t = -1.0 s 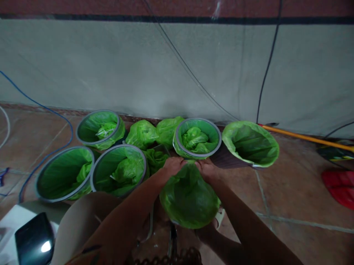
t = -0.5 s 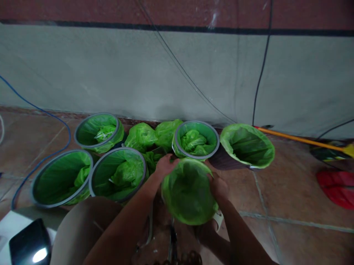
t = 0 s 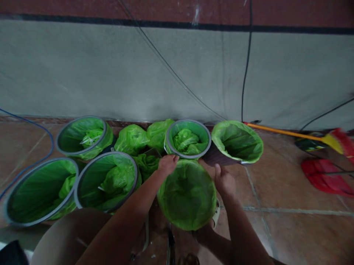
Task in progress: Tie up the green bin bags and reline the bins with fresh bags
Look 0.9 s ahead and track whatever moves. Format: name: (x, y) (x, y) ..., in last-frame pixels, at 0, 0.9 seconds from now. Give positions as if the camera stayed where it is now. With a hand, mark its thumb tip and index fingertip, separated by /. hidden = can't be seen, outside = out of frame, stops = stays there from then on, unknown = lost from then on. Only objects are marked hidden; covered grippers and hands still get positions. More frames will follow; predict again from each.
left hand: (178, 158)/(175, 162) (177, 170)/(171, 157)
right hand: (214, 167)/(213, 169) (204, 176)/(204, 176)

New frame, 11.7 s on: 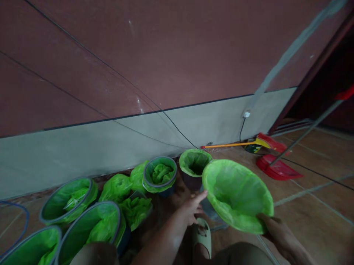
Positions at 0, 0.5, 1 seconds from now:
left hand: (204, 192)/(202, 198) (189, 169)/(188, 174) (186, 171)/(187, 174)

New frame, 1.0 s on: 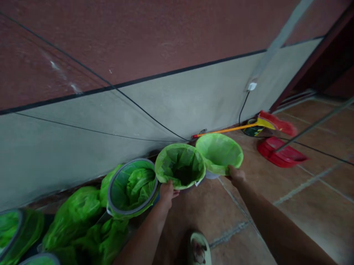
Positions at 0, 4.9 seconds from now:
mauve ribbed bin with green liner: (180, 167) (170, 175)

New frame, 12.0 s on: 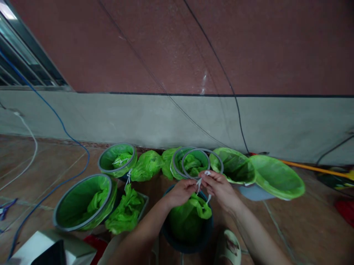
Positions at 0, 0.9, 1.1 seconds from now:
left hand: (199, 185)/(201, 190) (204, 197)/(201, 204) (197, 187)/(197, 195)
right hand: (200, 174)/(200, 180) (203, 173)/(200, 164) (203, 177)/(202, 175)

